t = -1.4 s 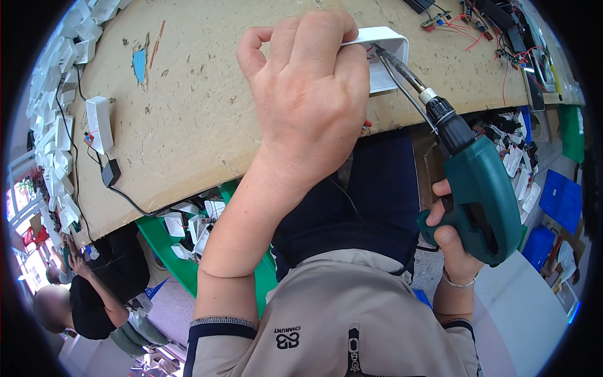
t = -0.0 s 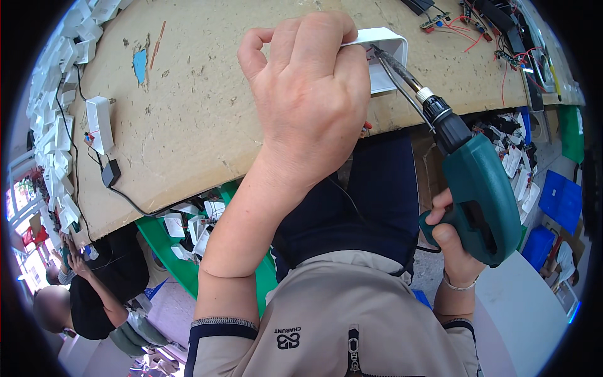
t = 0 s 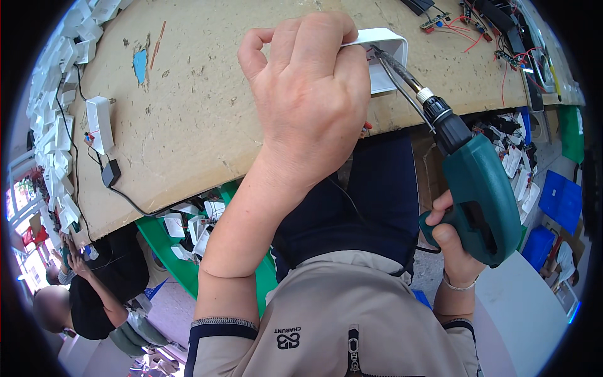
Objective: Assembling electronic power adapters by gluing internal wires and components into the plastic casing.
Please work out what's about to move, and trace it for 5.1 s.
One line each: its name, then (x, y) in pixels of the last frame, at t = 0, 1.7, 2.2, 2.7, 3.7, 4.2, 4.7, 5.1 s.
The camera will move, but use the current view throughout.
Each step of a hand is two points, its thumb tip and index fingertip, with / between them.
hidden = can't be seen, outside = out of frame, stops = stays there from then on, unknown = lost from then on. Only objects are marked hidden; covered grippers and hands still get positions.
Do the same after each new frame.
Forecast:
green soldering gun: (475, 187) (475, 205) (478, 201) (476, 194) (479, 191) (481, 196) (498, 225) (509, 222)
left hand: (348, 59)/(348, 53) (351, 58)/(353, 54) (349, 65)/(351, 61) (355, 69)/(355, 62) (356, 71)/(356, 64) (361, 70)/(359, 62) unknown
right hand: (431, 229)/(449, 192) (431, 248)/(463, 186) (436, 244)/(460, 182) (437, 236)/(458, 182) (438, 233)/(462, 181) (444, 241)/(465, 181) (462, 267)/(482, 196) (476, 264)/(498, 194)

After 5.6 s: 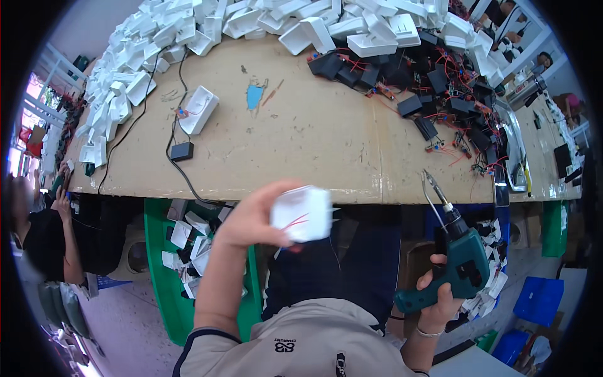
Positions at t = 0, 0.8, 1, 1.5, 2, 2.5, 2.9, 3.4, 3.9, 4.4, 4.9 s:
green soldering gun: (464, 260) (465, 239) (466, 235) (470, 239) (474, 246) (476, 244) (481, 250) (479, 248) (477, 240) (476, 226) (443, 205)
white plastic casing: (372, 45) (372, 45) (366, 47) (349, 125) (345, 129) (397, 169) stops
black block with circuit board and red wires: hidden hidden hidden (410, 104) (410, 104) (410, 104) (410, 104) (331, 84) (270, 120) (277, 125) (338, 191)
left hand: (293, 247)/(305, 193) (367, 21)/(345, 21) (368, 25)/(355, 26) (336, 124)/(328, 96) (338, 136)/(364, 117) (395, 164)/(400, 152) (417, 112)/(418, 92) (343, 81)/(338, 67) (333, 132)/(330, 119) (336, 147)/(337, 142) (363, 171)/(367, 167)
right hand: (448, 284)/(458, 249) (453, 260)/(456, 233) (454, 252)/(456, 227) (459, 256)/(462, 230) (460, 265)/(465, 237) (464, 263)/(467, 236) (469, 270)/(472, 241) (467, 269)/(472, 240) (463, 267)/(467, 232) (467, 256)/(461, 216) (445, 231)/(427, 191)

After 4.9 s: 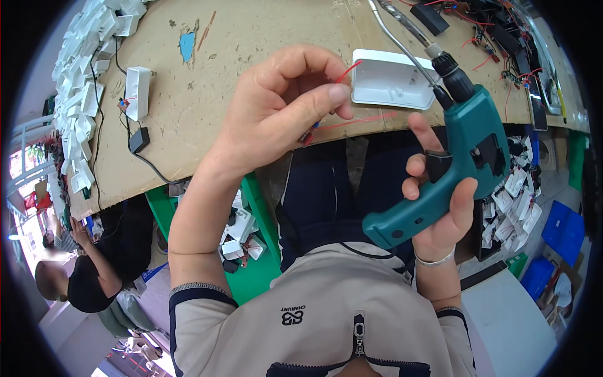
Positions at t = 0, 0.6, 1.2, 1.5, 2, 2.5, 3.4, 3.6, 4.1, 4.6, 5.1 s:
green soldering gun: (474, 137) (471, 120) (483, 111) (514, 146) (497, 222) (483, 212) (482, 195) stops
white plastic casing: (393, 80) (393, 80) (393, 80) (393, 80) (404, 76) stops
black block with circuit board and red wires: (307, 134) (266, 106) (279, 109) (278, 110) (279, 108) stops
left hand: (337, 97)/(342, 88) (381, 131)/(393, 127) (388, 118)/(399, 109) (392, 114)/(400, 103) (399, 87)/(401, 80) (411, 69)/(409, 66) (406, 65)/(400, 61) (413, 70)/(407, 66) stops
right hand: (480, 183)/(448, 112) (481, 162)/(425, 113) (488, 139)/(462, 88) (506, 185)/(489, 126) (468, 258)/(481, 202) (453, 245)/(467, 195) (448, 229)/(468, 184) stops

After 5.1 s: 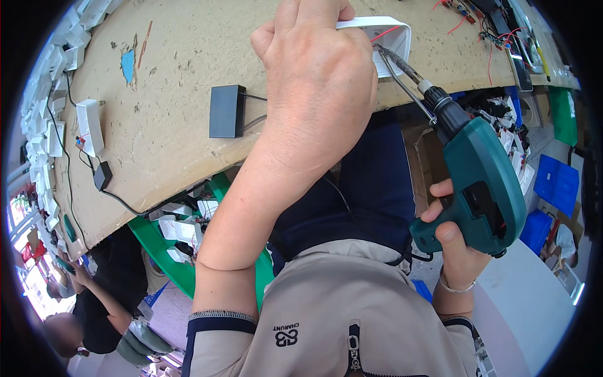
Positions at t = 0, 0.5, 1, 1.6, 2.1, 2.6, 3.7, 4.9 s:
green soldering gun: (481, 177) (483, 180) (486, 186) (515, 218) (513, 216) (491, 194) (489, 171) (487, 174)
left hand: (379, 39)/(370, 35) (381, 41)/(372, 36) (376, 39)/(368, 37) (360, 69)/(382, 53) (366, 71)/(380, 59) (360, 53)/(367, 38) (364, 57)/(371, 41) (362, 48)/(370, 40)
right hand: (443, 225)/(460, 167) (444, 228)/(465, 164) (451, 235)/(469, 167) (479, 267)/(494, 190) (478, 263)/(494, 186) (461, 240)/(469, 172) (457, 216)/(465, 154) (448, 223)/(467, 159)

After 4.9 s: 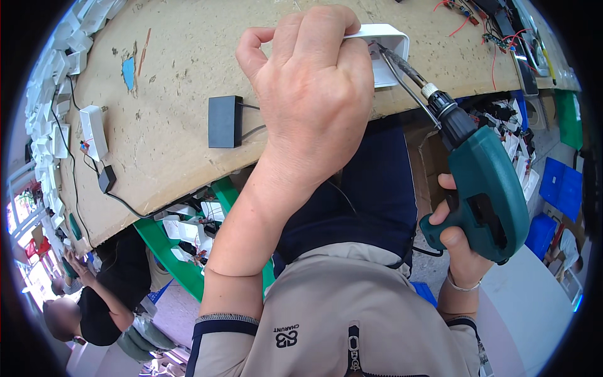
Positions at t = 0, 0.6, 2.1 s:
green soldering gun: (485, 184) (485, 185) (532, 204)
white plastic casing: (371, 56) (371, 56) (348, 82)
left hand: (354, 55)/(362, 47) (350, 53)/(358, 49) (332, 115)/(308, 72)
right hand: (442, 234)/(466, 167) (439, 235)/(464, 165) (509, 241)/(500, 175)

